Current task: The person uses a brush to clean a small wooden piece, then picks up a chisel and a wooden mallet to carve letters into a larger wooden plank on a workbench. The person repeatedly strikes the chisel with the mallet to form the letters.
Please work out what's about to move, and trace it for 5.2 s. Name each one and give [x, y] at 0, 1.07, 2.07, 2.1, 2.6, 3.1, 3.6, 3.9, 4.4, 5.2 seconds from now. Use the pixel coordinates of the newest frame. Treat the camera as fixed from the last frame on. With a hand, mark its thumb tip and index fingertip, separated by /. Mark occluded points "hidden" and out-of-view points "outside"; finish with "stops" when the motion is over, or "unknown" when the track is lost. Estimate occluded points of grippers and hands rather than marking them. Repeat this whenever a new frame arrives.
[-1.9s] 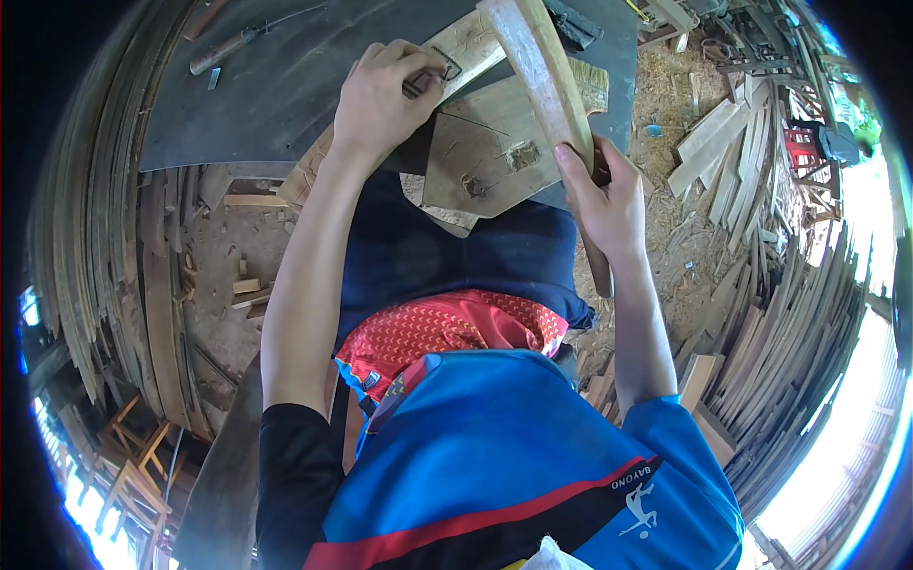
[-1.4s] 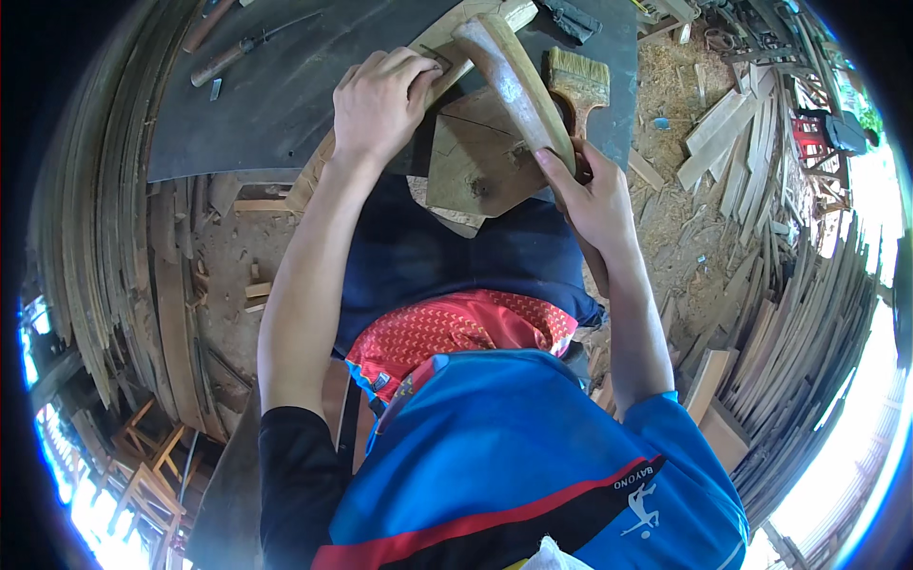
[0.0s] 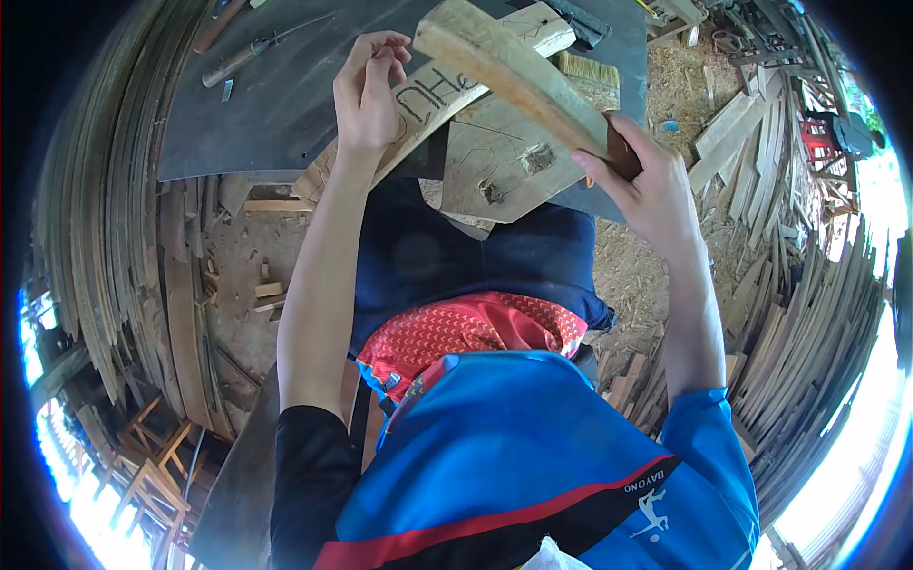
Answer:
wooden mallet (long club): [553, 105] [601, 142] [515, 153] [498, 153] [546, 148] [571, 139] [573, 144] [557, 142] [551, 148] [547, 119]
left hand: [386, 54]/[408, 41] [423, 46]/[425, 45] [335, 44]/[358, 48] [321, 48]/[347, 50] [352, 39]/[369, 51] [384, 38]/[391, 45] [449, 71]/[455, 64] [437, 60]/[433, 51] [436, 67]/[440, 59] [428, 73]/[435, 62]
right hand: [575, 157]/[600, 128] [625, 193]/[647, 169] [526, 179]/[537, 178] [511, 179]/[517, 184] [554, 144]/[540, 175] [584, 153]/[568, 177] [579, 152]/[563, 166] [561, 156]/[550, 160] [556, 167]/[553, 168] [559, 161]/[585, 143]

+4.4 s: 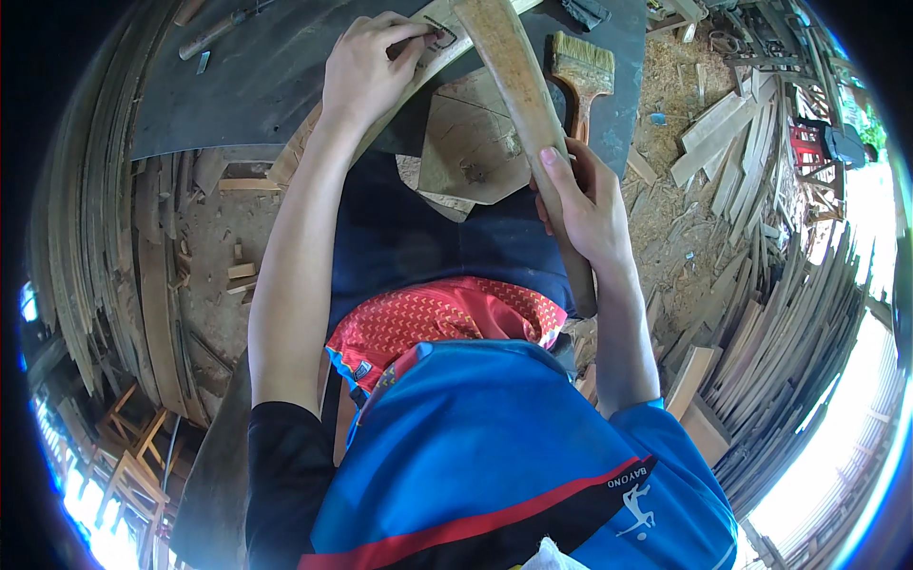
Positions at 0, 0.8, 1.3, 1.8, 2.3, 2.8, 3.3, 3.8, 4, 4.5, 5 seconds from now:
wooden mallet (long club): [539, 128] [537, 98] [586, 95] [538, 97] [566, 91] [611, 95] [496, 111] [560, 106] [543, 114] [536, 119] [525, 111]
left hand: [422, 40]/[427, 32] [412, 45]/[422, 34] [425, 46]/[429, 41] [396, 26]/[408, 13] [387, 23]/[402, 10] [342, 27]/[328, 2] [309, 31]/[315, 11] [435, 40]/[432, 30] [410, 23]/[411, 11] [420, 37]/[422, 27] [425, 40]/[422, 35]
right hand: [544, 148]/[539, 150] [548, 141]/[576, 125] [571, 134]/[594, 119] [560, 147]/[587, 128] [587, 152]/[613, 127] [586, 127]/[603, 132] [532, 166]/[556, 130] [553, 136]/[561, 122] [538, 144]/[548, 129] [532, 154]/[547, 140] [529, 159]/[561, 137]

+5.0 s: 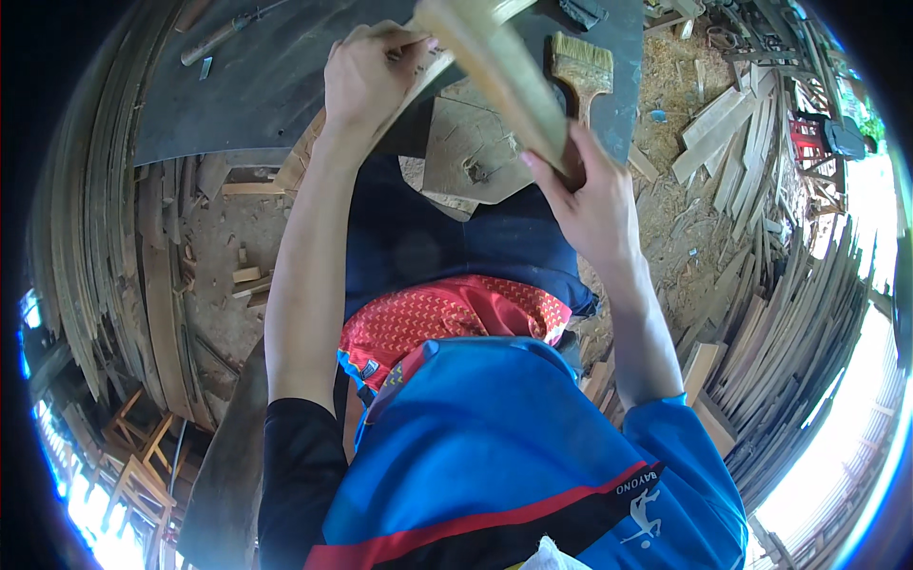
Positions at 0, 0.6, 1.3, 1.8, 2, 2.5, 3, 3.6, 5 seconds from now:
wooden mallet (long club): [528, 111] [590, 104] [578, 96] [556, 119] [556, 121] [545, 116] [554, 104] [556, 99] [549, 95]
left hand: [427, 42]/[424, 37] [354, 31]/[375, 15] [366, 22]/[375, 9] [417, 33]/[410, 21] [424, 33]/[421, 22] [426, 36]/[424, 3] [423, 43]/outside [429, 37]/outside [376, 19]/outside
right hand: [532, 158]/[563, 136] [580, 137]/[598, 124] [572, 111]/[572, 112] [551, 135]/[558, 134] [552, 138]/[558, 134] [542, 145]/[552, 137] [544, 145]/[573, 122] [545, 141]/[576, 117] [551, 152]/[585, 119]

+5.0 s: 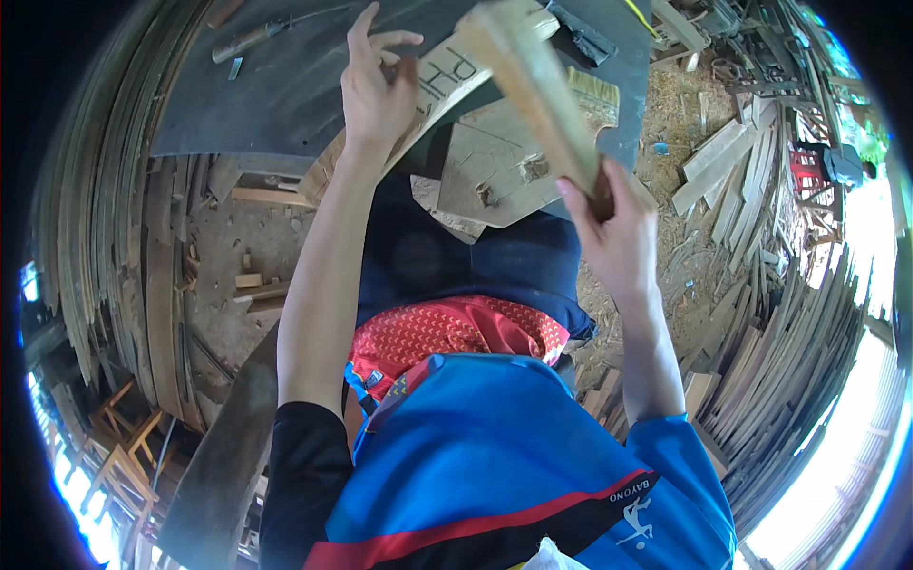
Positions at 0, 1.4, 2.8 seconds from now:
wooden mallet (long club): [559, 128] [565, 115] [555, 147]
left hand: [405, 43]/outside [375, 39]/[374, 27] [441, 67]/[437, 59]
right hand: [559, 182]/[590, 152] [556, 161]/[573, 143] [554, 179]/[574, 161]

